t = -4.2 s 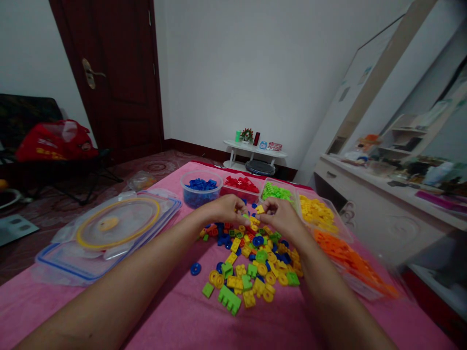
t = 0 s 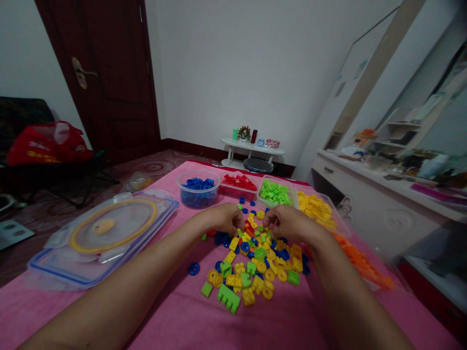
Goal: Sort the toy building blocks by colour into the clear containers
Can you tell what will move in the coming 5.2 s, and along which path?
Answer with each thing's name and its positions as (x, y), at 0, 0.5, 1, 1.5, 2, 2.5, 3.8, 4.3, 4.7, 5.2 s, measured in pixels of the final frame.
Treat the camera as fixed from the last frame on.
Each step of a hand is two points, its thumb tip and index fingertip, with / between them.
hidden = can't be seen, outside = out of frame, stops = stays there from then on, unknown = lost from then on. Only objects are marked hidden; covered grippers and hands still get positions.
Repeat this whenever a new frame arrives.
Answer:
green building blocks: hidden hidden (235, 213) (233, 216) (235, 217) (236, 219) (258, 202) (254, 207) (288, 190) hidden
left hand: (236, 234)/(243, 232) (246, 222)/(246, 225) (244, 198)/(247, 207) (243, 212)/(236, 216) (239, 216)/(235, 219) (236, 223)/(235, 218) (259, 209)/(261, 206) (257, 205)/(262, 198) (237, 196)/(242, 192) (242, 218)/(241, 221)
right hand: (275, 235)/(263, 230) (265, 228)/(261, 229) (260, 229)/(258, 229) (255, 244)/(251, 236) (253, 219)/(254, 219) (251, 212)/(252, 213) unknown

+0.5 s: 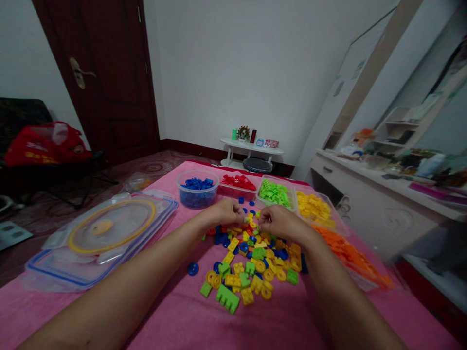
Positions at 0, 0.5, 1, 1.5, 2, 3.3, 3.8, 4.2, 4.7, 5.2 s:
green building blocks: hidden (234, 213) (231, 216) (234, 217) (235, 219) (257, 202) (253, 206) (287, 190) hidden hidden
left hand: (245, 222)/(245, 224) (242, 198)/(246, 207) (242, 212)/(235, 216) (238, 216)/(234, 219) (235, 223)/(234, 218) (257, 209)/(260, 206) (256, 205)/(261, 198) (236, 196)/(241, 192) (241, 218)/(241, 221) (239, 217)/(241, 220)
right hand: (264, 228)/(260, 229) (259, 229)/(257, 228) (254, 244)/(250, 235) (252, 218)/(253, 219) (250, 212)/(251, 213) unknown

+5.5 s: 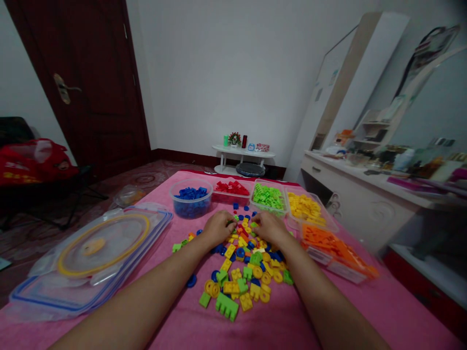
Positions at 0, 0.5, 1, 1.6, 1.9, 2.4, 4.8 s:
small yellow building block: (254, 225) (257, 211) (256, 205) hidden hidden hidden hidden
right hand: (255, 228)/(252, 223) (253, 218)/(254, 209) (246, 210)/(253, 205) (276, 244)/(266, 235) (270, 234)/(270, 235) (255, 235)/(254, 230) (255, 219)/(248, 213)

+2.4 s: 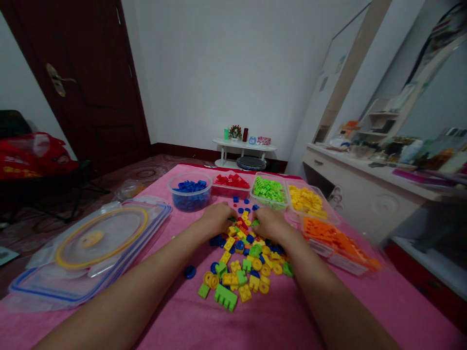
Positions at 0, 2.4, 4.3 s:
right hand: (255, 228)/(254, 223) (255, 212)/(248, 206) (240, 194)/(238, 186)

